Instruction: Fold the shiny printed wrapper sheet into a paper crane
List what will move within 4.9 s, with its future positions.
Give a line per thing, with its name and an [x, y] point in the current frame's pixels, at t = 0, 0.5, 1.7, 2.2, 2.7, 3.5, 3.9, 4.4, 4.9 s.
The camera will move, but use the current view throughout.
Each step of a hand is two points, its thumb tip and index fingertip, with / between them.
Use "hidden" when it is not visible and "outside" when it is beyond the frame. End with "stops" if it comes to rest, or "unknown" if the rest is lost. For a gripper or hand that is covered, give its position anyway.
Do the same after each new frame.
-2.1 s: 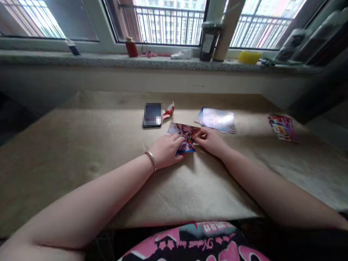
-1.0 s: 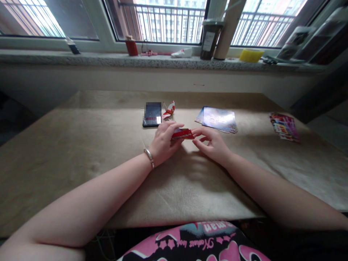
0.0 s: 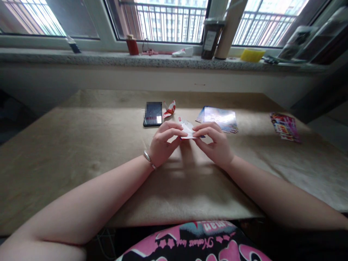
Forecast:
shiny printed wrapper sheet: [187, 131] [189, 130] [191, 135] [191, 137] [193, 139] [192, 144] [190, 142] [190, 141] [190, 138]
left hand: [184, 137]/[186, 136] [185, 137]/[185, 137] [183, 137]/[183, 137] [182, 138]/[182, 140] [188, 142]/[186, 143] [187, 145]/[186, 146] [187, 146]/[185, 148] [184, 143]/[183, 146] [184, 141]/[183, 140]
right hand: [194, 138]/[193, 139] [196, 137]/[195, 136] [199, 138]/[198, 137] [199, 136]/[198, 134] [193, 141]/[192, 142] [193, 146]/[191, 147] [194, 146]/[193, 147] [198, 144]/[196, 145] [200, 141]/[198, 143]

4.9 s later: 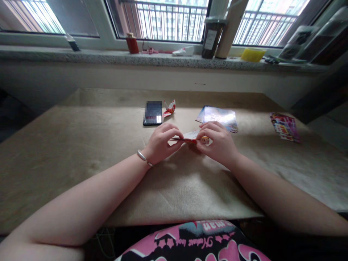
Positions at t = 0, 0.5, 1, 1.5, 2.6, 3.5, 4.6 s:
shiny printed wrapper sheet: [189, 138] [189, 130] [189, 130] [189, 131] [183, 135] stops
left hand: [183, 141]/[183, 139] [176, 132]/[180, 131] [179, 134]/[181, 133] [178, 135]/[182, 136] [178, 136]/[174, 139] [183, 151]/[188, 149] [188, 155]/[191, 149]
right hand: [199, 140]/[198, 142] [197, 139]/[195, 142] [192, 142]/[192, 143] [199, 134]/[199, 127] [195, 150]/[192, 152] [195, 143]/[193, 145] [196, 136]/[193, 134]

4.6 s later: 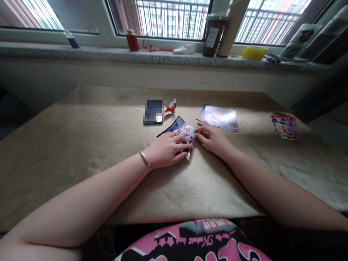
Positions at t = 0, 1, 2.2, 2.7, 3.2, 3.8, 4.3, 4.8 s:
left hand: [188, 155]/[191, 148] [187, 156]/[196, 149] [185, 152]/[190, 139] [186, 153]/[186, 123] [184, 146]/[187, 136] [185, 138]/[184, 139] [185, 140]/[187, 139] [185, 139]/[184, 137]
right hand: [197, 135]/[194, 133] [199, 130]/[198, 129] [194, 138]/[197, 137] [193, 143]/[193, 142] [192, 144]/[190, 145] [192, 147]/[189, 139] [195, 138]/[194, 137] [195, 138]/[194, 134]

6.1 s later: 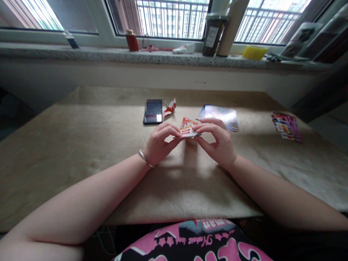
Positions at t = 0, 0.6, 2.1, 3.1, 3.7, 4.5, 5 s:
left hand: [184, 139]/[180, 139] [183, 140]/[180, 139] [186, 141]/[186, 140] [187, 143]/[186, 143] [186, 142]/[182, 145] [186, 142]/[184, 144] [186, 141]/[181, 143]
right hand: [196, 138]/[196, 133] [197, 136]/[196, 131] [192, 141]/[190, 142] [193, 142]/[189, 143] [194, 141]/[192, 143] [192, 141]/[190, 143] [195, 140]/[192, 141]

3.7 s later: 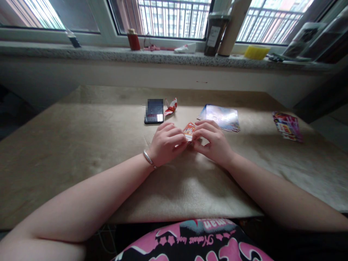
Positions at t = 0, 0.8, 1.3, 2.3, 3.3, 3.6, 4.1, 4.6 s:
left hand: [188, 141]/[184, 145] [188, 141]/[186, 143] [188, 141]/[183, 142] [177, 132]/[175, 133] [176, 130]/[179, 129] [178, 134]/[182, 134] [180, 135]/[183, 132] [178, 141]/[185, 132]
right hand: [196, 140]/[194, 142] [194, 141]/[192, 143] [197, 139]/[194, 141] [202, 133]/[201, 134] [194, 141]/[193, 142] [194, 139]/[193, 140] [201, 133]/[199, 131] [205, 132]/[198, 127]

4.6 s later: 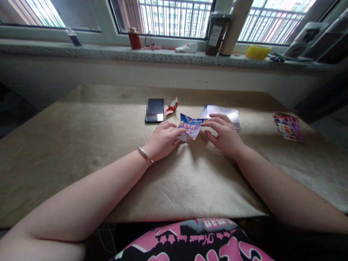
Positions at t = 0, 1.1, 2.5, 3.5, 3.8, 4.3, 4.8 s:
shiny printed wrapper sheet: [190, 128] [191, 135] [187, 134] stops
left hand: [179, 140]/[186, 131] [189, 151]/[186, 153] [190, 159]/[194, 155] [190, 160]/[197, 155] [189, 159]/[197, 155] [191, 161]/[196, 153] [190, 161]/[198, 153]
right hand: [206, 131]/[200, 127] [203, 144]/[196, 144] [202, 141]/[198, 142] [202, 137]/[197, 138] [201, 136]/[197, 137] [200, 135]/[197, 135] [200, 129]/[198, 129]

